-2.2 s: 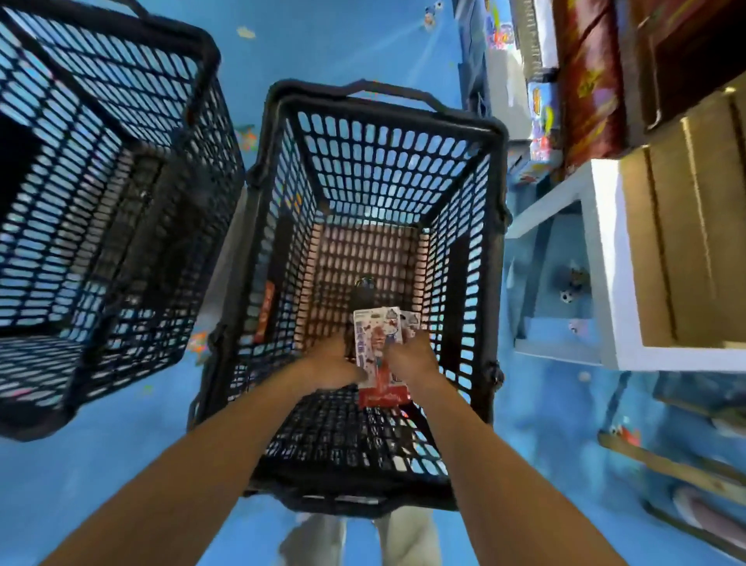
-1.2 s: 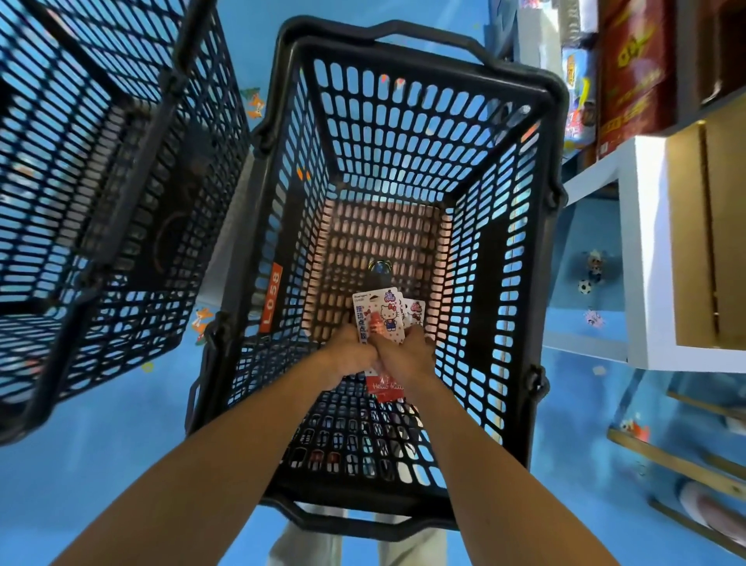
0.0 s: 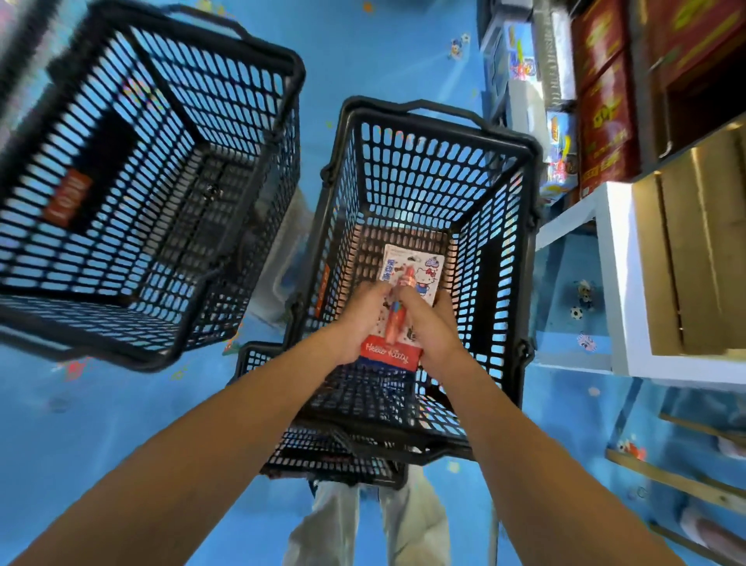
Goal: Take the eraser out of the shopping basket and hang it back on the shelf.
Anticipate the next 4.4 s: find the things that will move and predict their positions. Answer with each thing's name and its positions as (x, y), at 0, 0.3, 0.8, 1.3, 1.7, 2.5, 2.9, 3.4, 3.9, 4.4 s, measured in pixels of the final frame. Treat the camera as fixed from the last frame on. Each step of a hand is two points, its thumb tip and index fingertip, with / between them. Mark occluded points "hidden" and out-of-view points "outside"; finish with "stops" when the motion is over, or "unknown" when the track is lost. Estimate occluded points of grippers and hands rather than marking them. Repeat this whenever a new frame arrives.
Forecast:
red Hello Kitty eraser pack: (402, 307) (376, 295) (172, 453) outside hidden hidden hidden hidden hidden hidden
red Hello Kitty eraser pack: (363, 282) (340, 263) (115, 436) outside hidden hidden hidden hidden hidden hidden
left hand: (392, 285)/(404, 300) (358, 259)/(372, 271) (94, 438)/(146, 416) outside unknown
right hand: (389, 291)/(409, 286) (357, 272)/(366, 265) (122, 457)/(127, 451) outside unknown

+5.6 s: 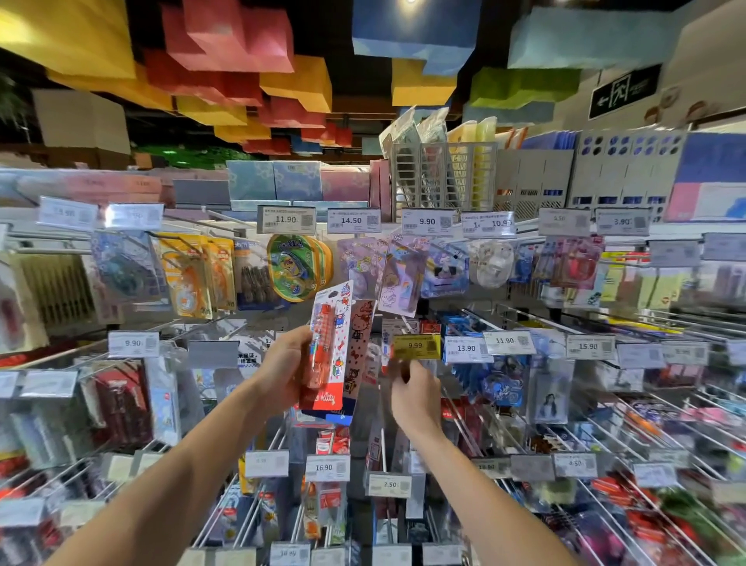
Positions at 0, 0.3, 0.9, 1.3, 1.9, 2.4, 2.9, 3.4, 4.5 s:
red Hello Kitty eraser pack: (328, 349) (342, 356) (374, 372) (395, 421) (363, 395) (367, 373) hidden hidden hidden
blue Hello Kitty eraser pack: (356, 359) (373, 382) (331, 365) (338, 370) (325, 357) (336, 369) (352, 374) (366, 397) (356, 376)
left hand: (320, 335)/(340, 347) (328, 346)/(341, 342) (322, 354)/(347, 336) (316, 368)/(344, 330) (306, 367)/(335, 329) (313, 376)/(338, 330) (327, 375)/(336, 328) (326, 367)/(338, 326) (313, 375)/(328, 353)
right hand: (396, 366)/(393, 382) (366, 338)/(371, 360) (386, 380)/(377, 364) (411, 434)/(402, 411) (371, 389)/(369, 386) (376, 372)/(374, 386) (359, 380)/(355, 364) (390, 408)/(382, 390) (399, 407)/(400, 401)

